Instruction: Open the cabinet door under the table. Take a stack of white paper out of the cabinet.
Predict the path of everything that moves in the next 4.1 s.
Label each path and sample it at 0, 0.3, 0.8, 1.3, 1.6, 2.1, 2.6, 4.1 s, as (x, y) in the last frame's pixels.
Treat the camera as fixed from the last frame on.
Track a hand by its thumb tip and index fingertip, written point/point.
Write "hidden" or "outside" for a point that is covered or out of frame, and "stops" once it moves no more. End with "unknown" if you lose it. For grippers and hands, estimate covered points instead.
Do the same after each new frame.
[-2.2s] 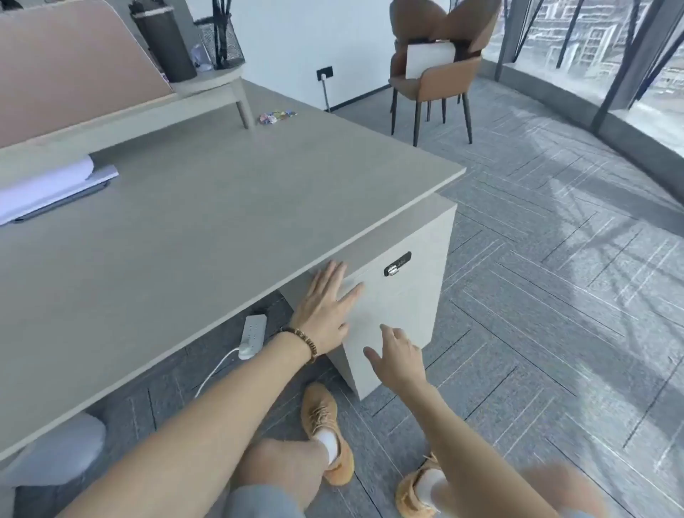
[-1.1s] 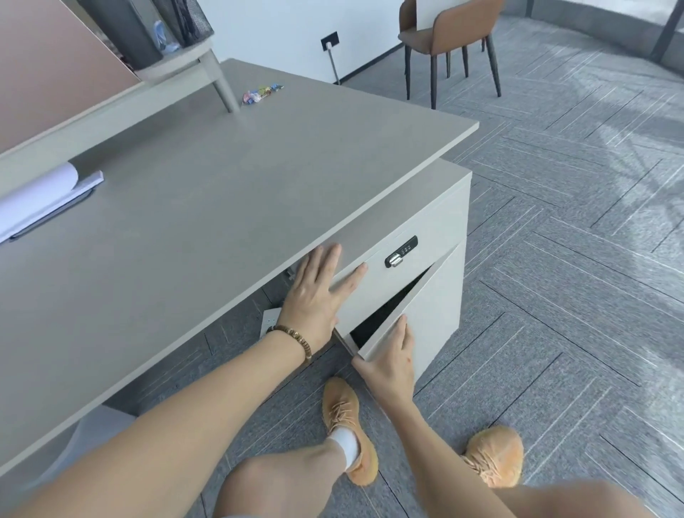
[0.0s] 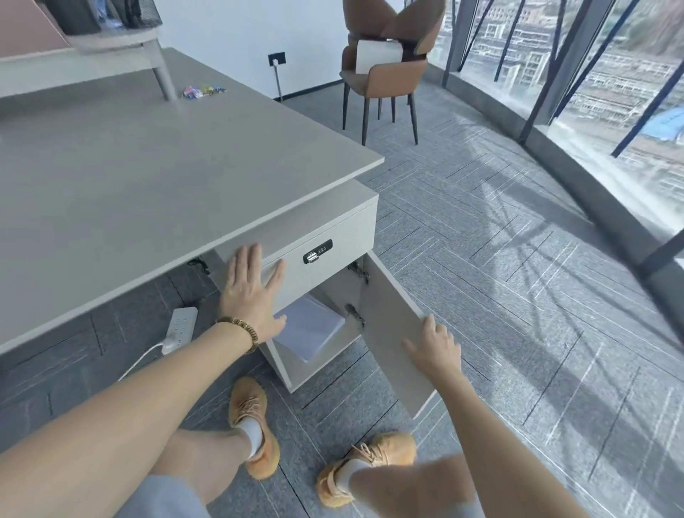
light grey cabinet door: (395, 331) (406, 327) (421, 314) (434, 322) stops
stack of white paper: (308, 326) (308, 326) (308, 326) (308, 326) (308, 326) (308, 326) (301, 317) (329, 348)
left hand: (285, 315)/(280, 256) (278, 315)/(278, 261) (278, 312)/(278, 263) (320, 354)/(306, 334) (317, 358)/(307, 353) (316, 351)/(295, 348) (311, 349)/(300, 351) (323, 375)/(319, 366)
right hand: (402, 340)/(430, 320) (397, 325)/(428, 301) (384, 323)/(408, 297) (352, 340)/(365, 320) (341, 346)/(351, 334) (328, 333)/(338, 321) (325, 326)/(337, 315) (364, 351)/(363, 354)

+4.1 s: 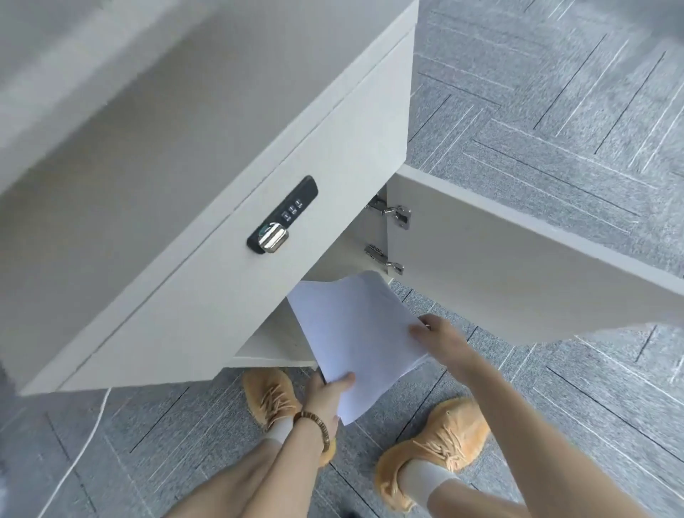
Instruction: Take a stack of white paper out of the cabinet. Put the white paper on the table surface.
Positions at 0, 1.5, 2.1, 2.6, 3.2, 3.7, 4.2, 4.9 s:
stack of white paper: (355, 336) hidden hidden hidden hidden hidden hidden outside

